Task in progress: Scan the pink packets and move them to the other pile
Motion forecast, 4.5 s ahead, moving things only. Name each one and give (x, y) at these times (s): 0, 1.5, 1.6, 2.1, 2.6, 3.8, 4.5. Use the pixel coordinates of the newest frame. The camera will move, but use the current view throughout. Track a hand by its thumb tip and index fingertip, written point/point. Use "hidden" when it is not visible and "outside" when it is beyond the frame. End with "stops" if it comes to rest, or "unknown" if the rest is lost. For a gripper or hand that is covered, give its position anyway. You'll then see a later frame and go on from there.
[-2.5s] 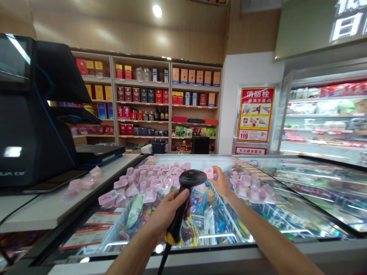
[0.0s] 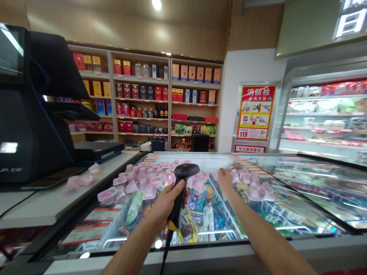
black and yellow barcode scanner: (181, 189) (181, 192) (182, 191) (181, 192) (181, 194) (181, 196) (195, 202)
pink packet: hidden hidden hidden (233, 170) (221, 174) hidden hidden
left hand: (185, 181)/(186, 192) (186, 183)/(187, 193) (187, 184)/(188, 193) (187, 182)/(188, 194) (187, 185)/(186, 195) (186, 186)/(186, 196) (201, 192)/(201, 202)

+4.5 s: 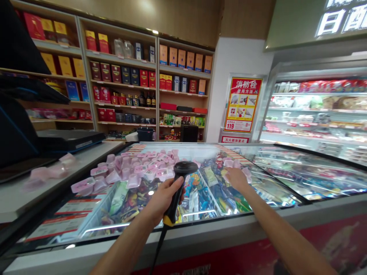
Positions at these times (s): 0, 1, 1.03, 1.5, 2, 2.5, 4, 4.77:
black and yellow barcode scanner: (178, 187) (170, 185) (170, 184) (167, 181) (168, 176) (164, 183) (173, 181) (169, 184)
pink packet: hidden (204, 158) (204, 158) (205, 164) (193, 166) hidden hidden hidden
pink packet: hidden hidden hidden hidden hidden hidden (220, 158) (206, 156)
left hand: (184, 178)/(184, 187) (175, 175)/(176, 185) (175, 174)/(176, 185) (173, 172)/(174, 182) (174, 168)/(174, 177) (170, 173)/(171, 183) (177, 170)/(178, 181) (175, 172)/(175, 185)
right hand: (227, 174)/(225, 171) (208, 156)/(208, 154) (208, 156)/(208, 153) (208, 161)/(208, 158) (201, 162)/(200, 157) (222, 164)/(222, 162) (222, 160)/(220, 154) (210, 154)/(209, 155)

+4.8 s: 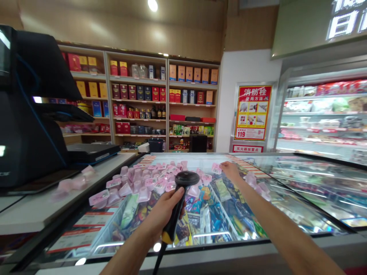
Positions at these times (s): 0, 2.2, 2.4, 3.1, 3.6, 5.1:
black and yellow barcode scanner: (179, 200) (189, 202) (187, 202) (185, 198) stops
pink packet: hidden (253, 181) (253, 181) (253, 181) (253, 181) (235, 173)
left hand: (185, 188)/(185, 201) (194, 190)/(196, 203) (193, 190)/(195, 202) (193, 187)/(192, 199) (192, 186)/(195, 199) (192, 188)/(193, 202)

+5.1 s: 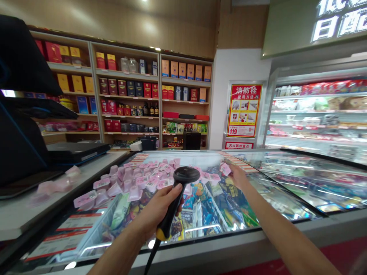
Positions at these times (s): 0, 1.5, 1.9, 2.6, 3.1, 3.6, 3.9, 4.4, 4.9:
black and yellow barcode scanner: (177, 196) (164, 198) (167, 188) (170, 186) (172, 184) (171, 187) (165, 186) (164, 186) (175, 169)
pink packet: hidden (238, 173) (216, 159) (201, 157) (237, 170) hidden hidden hidden hidden
pink packet: hidden hidden hidden hidden hidden hidden hidden (205, 177) (205, 163)
left hand: (182, 185)/(184, 199) (167, 185)/(169, 197) (172, 178)/(174, 189) (176, 175)/(177, 187) (176, 175)/(177, 186) (176, 179)/(176, 188) (170, 178)/(171, 187) (171, 179)/(172, 188) (181, 161)/(181, 170)
right hand: (230, 166)/(226, 165) (236, 174)/(238, 168) (216, 164)/(218, 158) (205, 161)/(204, 160) (237, 174)/(237, 169) unknown

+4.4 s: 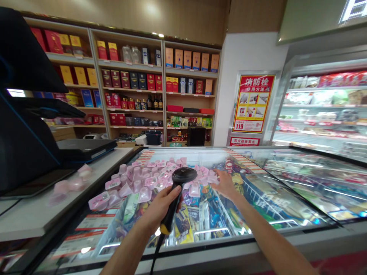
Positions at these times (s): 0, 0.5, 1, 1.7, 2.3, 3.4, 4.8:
black and yellow barcode scanner: (176, 195) (187, 178) (192, 188) (196, 181) (192, 188) (190, 186) (186, 184)
pink packet: (213, 178) (213, 164) (215, 160) (244, 172) (250, 175) stops
pink packet: hidden hidden hidden hidden (216, 166) (238, 171) (238, 171)
left hand: (182, 187)/(183, 196) (193, 170)/(193, 178) (200, 179)/(198, 188) (202, 172)/(201, 181) (197, 180)/(198, 189) (195, 178)/(195, 187) (191, 175)/(191, 184)
right hand: (213, 183)/(213, 172) (212, 167)/(214, 158) (217, 165)/(215, 155) (239, 175)/(243, 168) (216, 171)/(217, 160) (223, 177)/(222, 171) (216, 170)/(217, 164)

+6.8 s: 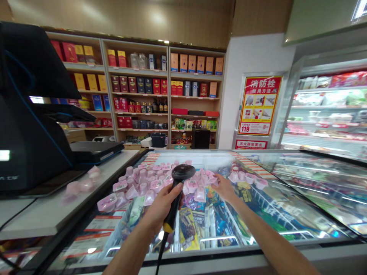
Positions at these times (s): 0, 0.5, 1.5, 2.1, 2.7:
black and yellow barcode scanner: (177, 192) (185, 191) (178, 191) (176, 192) (183, 193)
pink packet: (213, 180) (217, 171) (229, 176) hidden hidden
left hand: (184, 184)/(184, 193) (191, 185)/(190, 194) (184, 181)/(183, 191) (181, 185)/(182, 194) (187, 186)/(188, 196)
right hand: (213, 185)/(212, 177) (219, 176)/(220, 163) (230, 178)/(231, 172) (216, 169)/(216, 169) (221, 173)/(221, 174)

